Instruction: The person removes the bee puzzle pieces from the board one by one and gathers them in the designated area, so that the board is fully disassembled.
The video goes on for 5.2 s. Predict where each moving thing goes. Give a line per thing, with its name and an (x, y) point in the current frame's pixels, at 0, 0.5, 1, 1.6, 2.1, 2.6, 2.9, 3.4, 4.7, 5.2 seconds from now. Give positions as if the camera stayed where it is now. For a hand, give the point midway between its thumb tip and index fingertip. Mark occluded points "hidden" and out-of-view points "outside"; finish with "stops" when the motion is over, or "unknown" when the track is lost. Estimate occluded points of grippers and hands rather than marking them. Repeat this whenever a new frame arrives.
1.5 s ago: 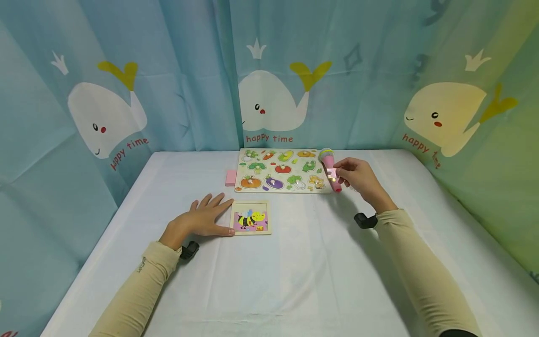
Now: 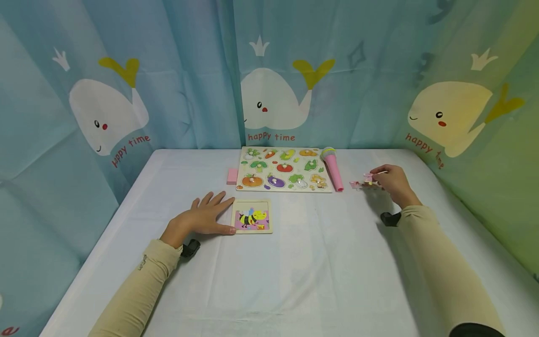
pink puzzle piece with yellow tab: (369, 177) (378, 182) (384, 183) stops
right hand: (383, 175) (393, 179) (399, 181) stops

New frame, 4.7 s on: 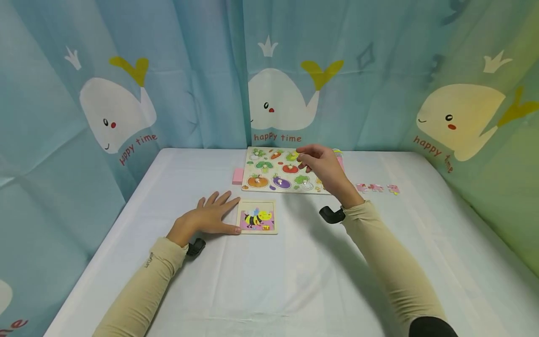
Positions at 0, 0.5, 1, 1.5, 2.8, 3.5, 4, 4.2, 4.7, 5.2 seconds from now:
pink puzzle piece with bee tail: (246, 216) (246, 216) (246, 216) (246, 216) (246, 216) (248, 216) (248, 215) (248, 214) (251, 211) (263, 204)
right hand: (308, 154) (282, 171) (265, 192) (260, 204) (258, 217) (258, 215) (258, 210) (259, 209) (263, 205) (276, 200)

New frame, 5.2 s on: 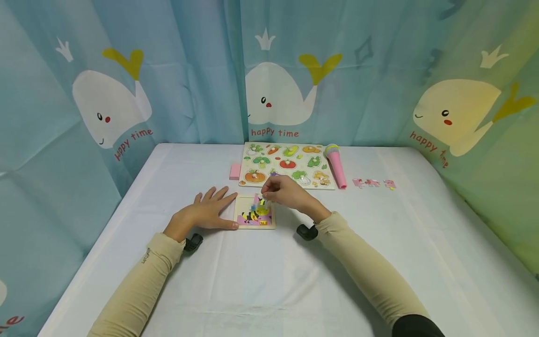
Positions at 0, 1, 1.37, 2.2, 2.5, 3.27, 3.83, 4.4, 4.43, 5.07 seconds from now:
pink puzzle piece with bee tail: (261, 199) (289, 195) (298, 194) (322, 191) (331, 190) (351, 186) (363, 188) (366, 194) stops
right hand: (273, 195) (300, 190) (310, 189) (335, 187) (344, 185) (365, 182) (376, 183) (379, 191) stops

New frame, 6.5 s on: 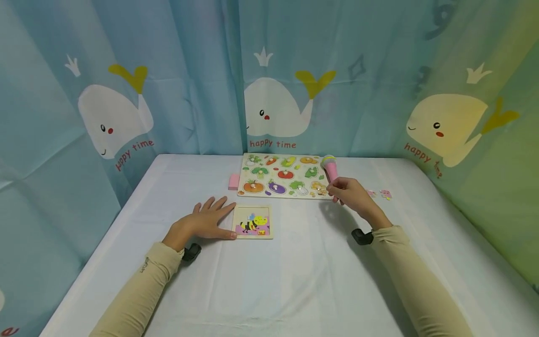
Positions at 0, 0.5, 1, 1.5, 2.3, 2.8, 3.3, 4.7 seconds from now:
puzzle piece with bee stripes and blue wings: (252, 222) (252, 222) (252, 222) (252, 222) (252, 222) (253, 221) (252, 219) (258, 211)
right hand: (339, 190) (314, 195) (299, 195) (279, 201) (267, 211) (266, 212) (265, 211) (269, 205)

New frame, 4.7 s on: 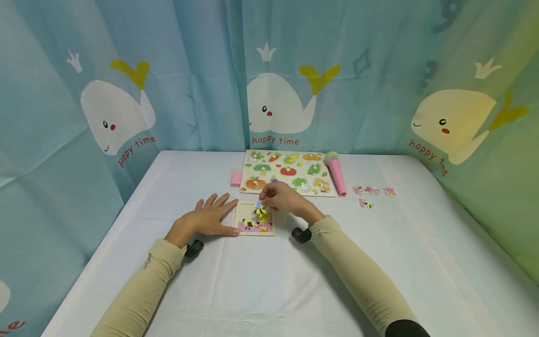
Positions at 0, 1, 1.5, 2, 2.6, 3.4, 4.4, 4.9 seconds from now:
puzzle piece with bee stripes and blue wings: (260, 209) (280, 201) (289, 198) (302, 196) (314, 194) (340, 186) (370, 188) (380, 195)
right hand: (272, 202) (290, 193) (300, 191) (311, 189) (325, 186) (351, 177) (380, 180) (392, 188)

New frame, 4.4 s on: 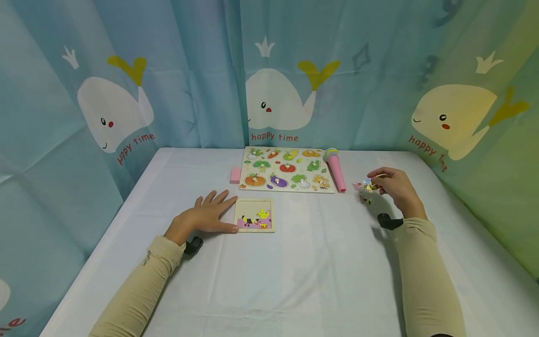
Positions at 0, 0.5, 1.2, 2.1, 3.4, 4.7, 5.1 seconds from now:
puzzle piece with bee stripes and blue wings: (369, 185) (379, 191) (380, 197) stops
right hand: (380, 177) (392, 185) (392, 191) (385, 180) (302, 186) (272, 217) (272, 214)

